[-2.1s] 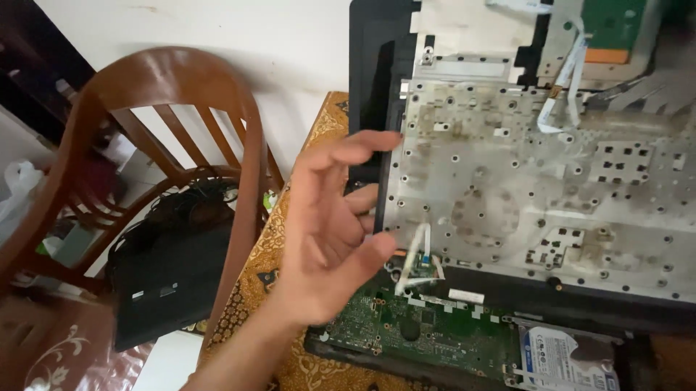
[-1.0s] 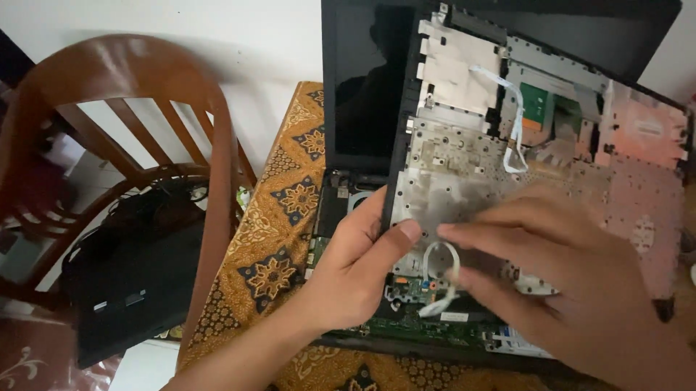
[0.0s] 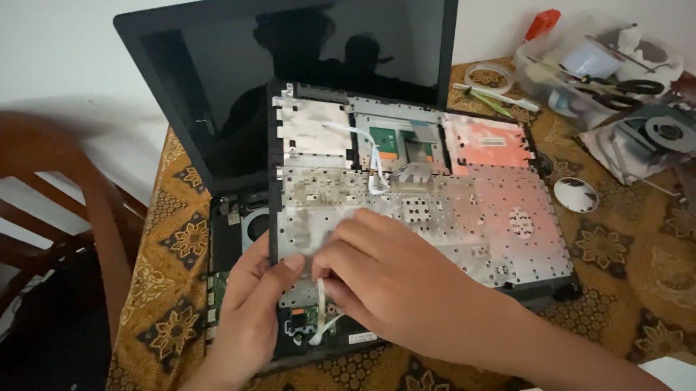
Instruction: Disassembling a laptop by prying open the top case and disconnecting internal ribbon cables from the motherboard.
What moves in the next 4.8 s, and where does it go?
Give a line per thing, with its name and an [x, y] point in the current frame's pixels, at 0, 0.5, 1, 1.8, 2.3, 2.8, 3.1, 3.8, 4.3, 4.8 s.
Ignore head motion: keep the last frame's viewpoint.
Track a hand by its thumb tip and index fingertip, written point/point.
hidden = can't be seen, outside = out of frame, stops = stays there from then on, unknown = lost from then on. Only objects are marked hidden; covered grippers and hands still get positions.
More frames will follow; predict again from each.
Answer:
laptop top case with metal keyboard backplate: [419, 209] [410, 216] [394, 221] [352, 218] [351, 218] [353, 217] stops
small green circuit board with white ribbon cable: [313, 319] [316, 328] [322, 321] [334, 316] stops
left hand: [297, 258]/[310, 214] [297, 258]/[305, 219] [302, 257]/[320, 219] [290, 252]/[311, 249] stops
right hand: [320, 284]/[328, 286] [328, 291]/[332, 296] [329, 285]/[334, 297] [336, 278]/[342, 287] [336, 278]/[338, 280] [337, 279]/[336, 277] [337, 279]/[337, 279] [338, 279]/[338, 278] stops

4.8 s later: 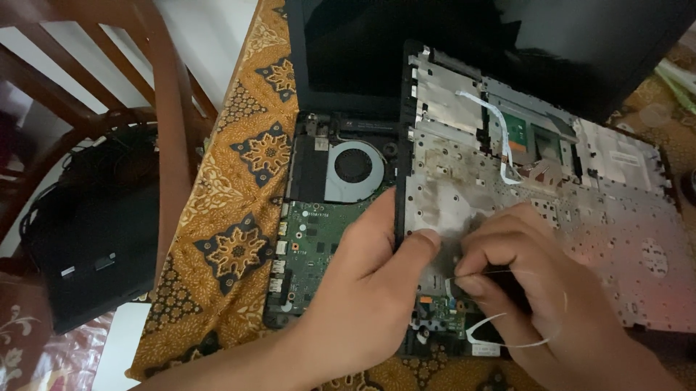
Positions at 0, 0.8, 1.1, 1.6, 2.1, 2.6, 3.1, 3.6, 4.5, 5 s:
laptop top case with metal keyboard backplate: [546, 203] [545, 203] [545, 203] [545, 204] [544, 204] [546, 204] [544, 204] [543, 205] [540, 211] [521, 219]
small green circuit board with white ribbon cable: [443, 307] [443, 308] [443, 307] [442, 308] [440, 306] [442, 307] [441, 307] [443, 305] [436, 312] [454, 282]
left hand: [429, 221]/[450, 220] [428, 222]/[448, 221] [431, 220]/[449, 222] [431, 220]/[445, 230] [429, 221]/[454, 208] [427, 222]/[453, 216] [428, 220]/[454, 206] [430, 221]/[457, 201] [410, 227]/[398, 198] [387, 236]/[374, 266]
right hand: [470, 275]/[461, 271] [473, 276]/[463, 273] [473, 276]/[463, 272] [472, 275]/[464, 273] [462, 281]/[452, 251] [455, 284]/[450, 281] [464, 280]/[459, 279] [460, 277]/[451, 267] [463, 280]/[440, 281] [495, 253]/[468, 262]

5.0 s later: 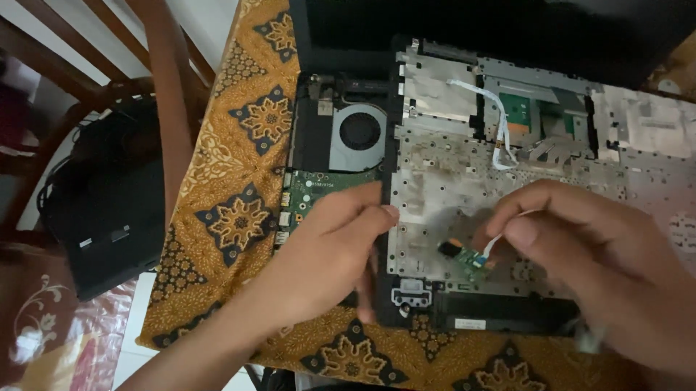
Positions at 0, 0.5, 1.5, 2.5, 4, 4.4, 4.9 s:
laptop top case with metal keyboard backplate: [546, 190] [529, 200] [522, 199] stops
small green circuit board with white ribbon cable: [468, 257] [481, 255] [481, 250] [478, 232] [448, 274] [415, 284] [411, 288]
left hand: [395, 208]/[381, 240] [373, 215]/[374, 189] [457, 222]/[474, 227] [445, 217]/[457, 218] [424, 265]/[413, 287] [397, 268]/[383, 289] [393, 269]/[377, 291]
right hand: [515, 228]/[484, 237] [521, 220]/[500, 238] [520, 212]/[501, 231] [489, 263]/[503, 213] [476, 278]/[492, 223] [451, 300]/[451, 257] [445, 315]/[435, 278]

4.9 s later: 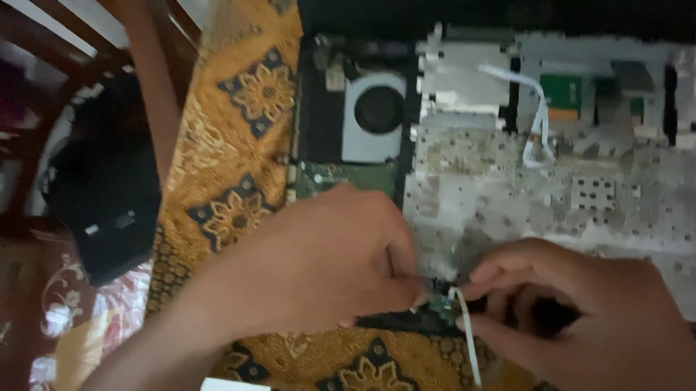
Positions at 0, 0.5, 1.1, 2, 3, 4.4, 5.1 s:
left hand: [427, 291]/[406, 316] [427, 285]/[415, 300] [418, 288]/[398, 302] [420, 280]/[387, 317] [409, 286]/[403, 310] [416, 294]/[418, 292] [414, 286]/[418, 293]
right hand: [481, 326]/[469, 282] [485, 310]/[476, 257] [477, 293]/[478, 240] [479, 299]/[476, 244] [478, 297]/[472, 233] [485, 341]/[478, 237] [508, 333]/[484, 247]

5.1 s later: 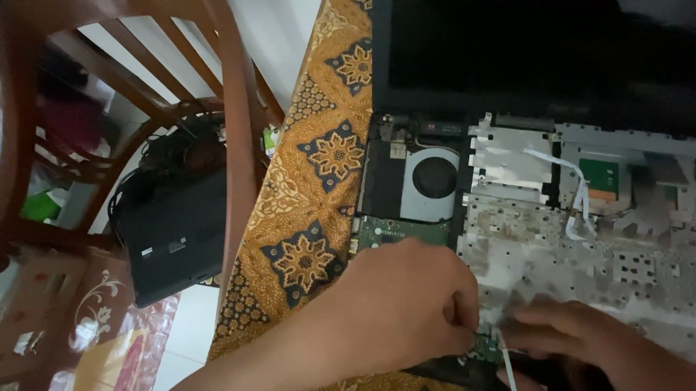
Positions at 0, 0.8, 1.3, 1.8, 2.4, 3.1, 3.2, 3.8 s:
small green circuit board with white ribbon cable: [486, 348] [478, 349] [477, 348] [477, 347] [475, 353] [478, 355] [478, 355] [472, 350]
right hand: outside/[519, 306] [510, 384]/[507, 302] [506, 386]/[502, 296] [499, 374]/[489, 301] outside/[493, 312] [518, 389]/[497, 319] [511, 388]/[490, 326] [500, 382]/[478, 321]

